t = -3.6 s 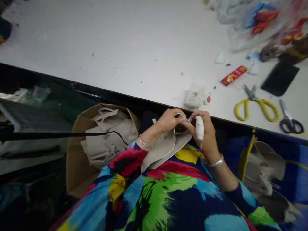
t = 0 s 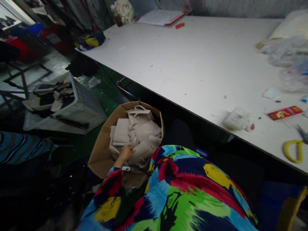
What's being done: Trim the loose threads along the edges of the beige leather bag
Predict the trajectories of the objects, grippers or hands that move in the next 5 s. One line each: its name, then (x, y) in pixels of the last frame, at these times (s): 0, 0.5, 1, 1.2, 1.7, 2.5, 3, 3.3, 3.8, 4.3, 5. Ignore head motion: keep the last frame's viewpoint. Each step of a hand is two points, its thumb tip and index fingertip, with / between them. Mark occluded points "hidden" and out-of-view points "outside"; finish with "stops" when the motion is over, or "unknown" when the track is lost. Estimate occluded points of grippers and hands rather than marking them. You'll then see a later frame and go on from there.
white thread-burning tool: hidden hidden (251, 151) (234, 144) (238, 149) (261, 169) (257, 160) (255, 153) (286, 147) (276, 142) (275, 140)
beige leather bag: (144, 145) (142, 133) (167, 142) (192, 151) (194, 154) (208, 163) (210, 156) (217, 153) (218, 150) (217, 148) (211, 147)
left hand: (137, 149)/(134, 150) (141, 133)/(140, 136) unknown

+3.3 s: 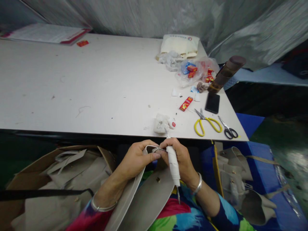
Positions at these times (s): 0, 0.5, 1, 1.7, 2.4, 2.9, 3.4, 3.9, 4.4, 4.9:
white thread-burning tool: (173, 164) (190, 141) (186, 138) (184, 137) (183, 135) (189, 139) (184, 138) (180, 137) (184, 134) (178, 127)
beige leather bag: (144, 191) (150, 178) (151, 173) (147, 176) (149, 181) (146, 175) (145, 175) (144, 173) (145, 175) (147, 176)
left hand: (161, 155)/(160, 152) (161, 145)/(158, 151) (162, 143)/(160, 145) (160, 145)/(159, 146) (163, 149)/(162, 151) (158, 143)/(156, 145) (156, 141)/(154, 144) (154, 136)/(150, 138) (156, 138)/(152, 140) (159, 139)/(155, 141)
right hand: (160, 152)/(162, 149) (175, 132)/(173, 131) (169, 132)/(170, 132) (169, 131)/(170, 131) (168, 136)/(169, 143) (174, 134)/(171, 138) (171, 131)/(170, 132) (167, 131)/(167, 131) (168, 133)/(166, 137) (163, 130)/(164, 134)

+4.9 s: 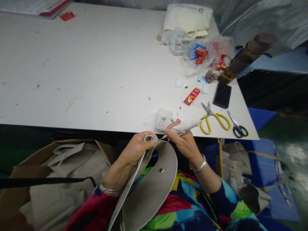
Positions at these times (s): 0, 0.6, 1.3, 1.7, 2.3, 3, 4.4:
white thread-burning tool: (184, 127) (185, 163) (172, 158) (171, 166) (164, 173) (163, 181) outside
beige leather bag: (147, 183) (143, 189) (140, 203) (132, 213) (127, 196) (125, 187) outside
left hand: (161, 141)/(156, 140) (155, 140)/(150, 140) (154, 152)/(152, 148) (143, 156)/(143, 148) outside (114, 200)/(114, 211) (27, 176)/(53, 170)
right hand: (165, 130)/(166, 134) (162, 156)/(159, 149) (148, 159)/(156, 152) (148, 159)/(155, 159) (148, 161)/(149, 166) (147, 167)/(148, 171) (190, 199)/(183, 182)

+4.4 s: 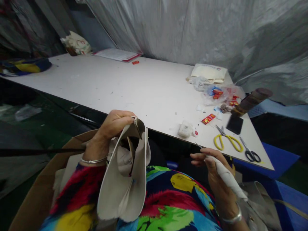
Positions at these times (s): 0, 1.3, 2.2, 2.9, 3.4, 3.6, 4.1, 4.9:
white thread-burning tool: (226, 176) (192, 156) (213, 147) (206, 140) (202, 139) (211, 138) (205, 139) (212, 142)
beige leather bag: (126, 173) (158, 180) (167, 170) (171, 166) (169, 166) (169, 168) (171, 170) (168, 168)
left hand: (134, 121)/(138, 125) (177, 153)/(177, 146) (181, 143)/(180, 146) (183, 143)/(182, 146) (182, 144)/(181, 146) (182, 145)/(182, 147) (186, 147)/(184, 150) (182, 145)/(179, 148)
right hand: (207, 154)/(202, 152) (178, 147)/(182, 143) (201, 135)/(201, 137) (193, 133)/(193, 133) (191, 132)/(192, 133) (196, 132)/(195, 135) (191, 137)/(190, 141) (199, 136)/(196, 139)

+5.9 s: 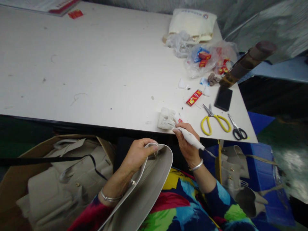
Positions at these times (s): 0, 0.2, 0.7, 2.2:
white thread-burning tool: (190, 138) (193, 135) (185, 136) (170, 172)
beige leather bag: (142, 188) (143, 189) (144, 190) (133, 223)
left hand: (160, 147)/(158, 146) (162, 149)/(160, 148) (163, 149)/(161, 149) (159, 167)/(156, 157)
right hand: (174, 130)/(175, 129) (176, 135)/(174, 140) (168, 138)/(169, 142) (156, 162)/(157, 161)

